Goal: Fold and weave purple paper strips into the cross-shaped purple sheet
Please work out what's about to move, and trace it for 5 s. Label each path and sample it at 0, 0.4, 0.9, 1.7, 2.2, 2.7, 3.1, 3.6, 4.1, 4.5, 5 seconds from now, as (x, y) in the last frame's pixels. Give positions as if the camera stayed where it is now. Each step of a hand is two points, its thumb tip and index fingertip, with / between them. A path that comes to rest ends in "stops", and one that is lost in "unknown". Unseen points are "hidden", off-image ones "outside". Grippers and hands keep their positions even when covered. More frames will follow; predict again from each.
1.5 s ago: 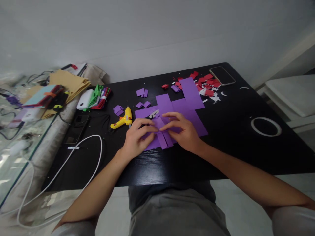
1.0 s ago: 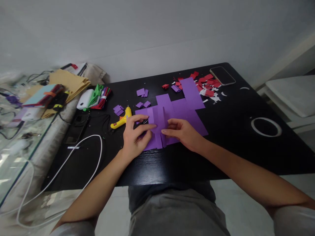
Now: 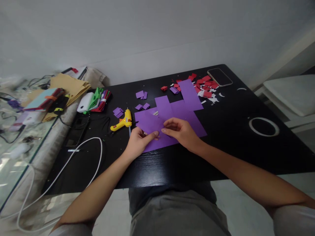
folded purple paper strip: (157, 129) (154, 130) (157, 131) (156, 130) (157, 131) (154, 129) (157, 129) (158, 130) (157, 131) (160, 124) (160, 129)
left hand: (161, 132)/(156, 134) (152, 128)/(150, 126) (154, 130)/(154, 127) (151, 133)/(153, 128) (155, 132)/(155, 132) (147, 124)/(146, 126) (152, 128)/(151, 126) (154, 129)/(153, 129) (153, 128)/(152, 128) (159, 133)/(154, 129) (158, 133)/(158, 130)
right hand: (160, 132)/(164, 127) (164, 128)/(163, 125) (163, 129)/(164, 126) (162, 130)/(166, 125) (161, 133)/(164, 127) (163, 129)/(167, 120) (162, 130)/(166, 122) (161, 132)/(164, 126) (160, 135)/(159, 130) (162, 132)/(166, 126) (161, 131)/(161, 125)

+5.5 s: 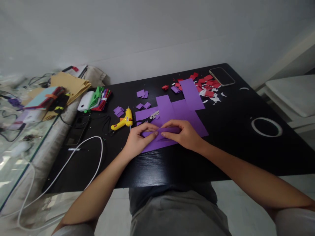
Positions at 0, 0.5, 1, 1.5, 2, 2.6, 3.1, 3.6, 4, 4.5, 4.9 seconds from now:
folded purple paper strip: (159, 132) (160, 132) (159, 133) (160, 133) (160, 132) (160, 132) (162, 133) (159, 128) (160, 129) (162, 135) (162, 138)
right hand: (162, 134)/(161, 129) (164, 130)/(161, 127) (161, 134)/(160, 131) (161, 133)/(161, 131) (162, 131)/(162, 129) (161, 131)/(161, 129) (166, 122)/(167, 120) (161, 134)/(162, 127) (161, 133)/(165, 129) (164, 130)/(162, 128) (163, 131)/(161, 129)

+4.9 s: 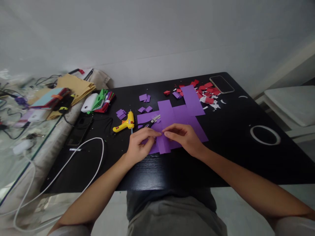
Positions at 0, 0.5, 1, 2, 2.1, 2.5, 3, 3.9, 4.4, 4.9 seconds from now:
folded purple paper strip: (163, 142) (162, 137) (161, 137) (162, 135) (162, 135) (162, 137) stops
left hand: (154, 136)/(161, 136) (159, 136)/(159, 135) (162, 137)/(159, 132) (165, 141)/(160, 143) (166, 141)/(160, 144) (167, 143)/(158, 145) (159, 135)/(159, 135) stops

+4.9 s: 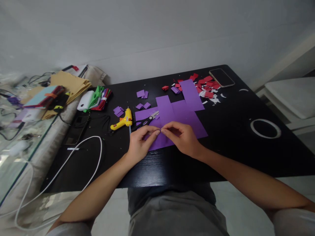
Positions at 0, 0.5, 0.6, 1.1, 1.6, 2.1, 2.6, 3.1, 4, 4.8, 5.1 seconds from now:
left hand: (159, 132)/(159, 131) (158, 132)/(158, 132) (158, 132)/(158, 133) (157, 131)/(157, 132) (156, 131)/(156, 132) (157, 131)/(156, 133) (154, 129)/(154, 133) (155, 132)/(156, 131) (156, 130)/(155, 128) (154, 127)/(153, 133) (154, 127)/(153, 136)
right hand: (162, 130)/(161, 131) (161, 131)/(161, 132) (161, 131)/(160, 132) (161, 130)/(161, 131) (162, 129)/(162, 130) (161, 130)/(162, 131) (160, 129)/(163, 131) (161, 128)/(163, 130) (164, 124)/(162, 129) (161, 132)/(162, 128) (161, 132)/(162, 128)

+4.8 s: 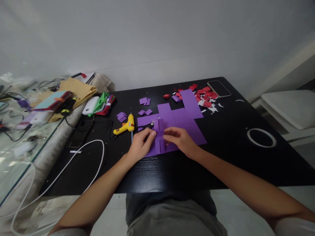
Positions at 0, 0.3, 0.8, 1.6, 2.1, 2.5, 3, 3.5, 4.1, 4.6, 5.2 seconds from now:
left hand: (155, 133)/(154, 139) (155, 133)/(154, 141) (159, 137)/(156, 140) (160, 136)/(157, 141) (161, 138)/(156, 140) (162, 139)/(155, 139) (162, 139)/(156, 139) (161, 138)/(155, 139) (156, 137)/(157, 134) (155, 135)/(155, 134) (156, 134)/(152, 133)
right hand: (162, 137)/(163, 133) (161, 138)/(162, 134) (161, 138)/(163, 131) (162, 139)/(163, 131) (161, 140)/(161, 136) (161, 138)/(162, 138) (161, 139)/(163, 139) (161, 138)/(163, 139) (163, 136)/(161, 133) (162, 136)/(162, 134) (164, 131)/(167, 132)

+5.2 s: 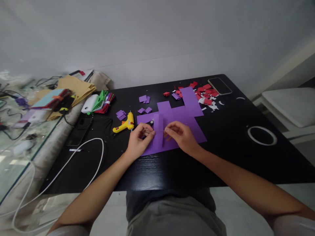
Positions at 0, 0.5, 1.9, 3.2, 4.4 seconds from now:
left hand: (156, 132)/(152, 131) (159, 135)/(155, 129) (159, 136)/(155, 133) (160, 136)/(158, 134) (157, 138)/(159, 130)
right hand: (164, 129)/(167, 130) (160, 136)/(164, 133) stops

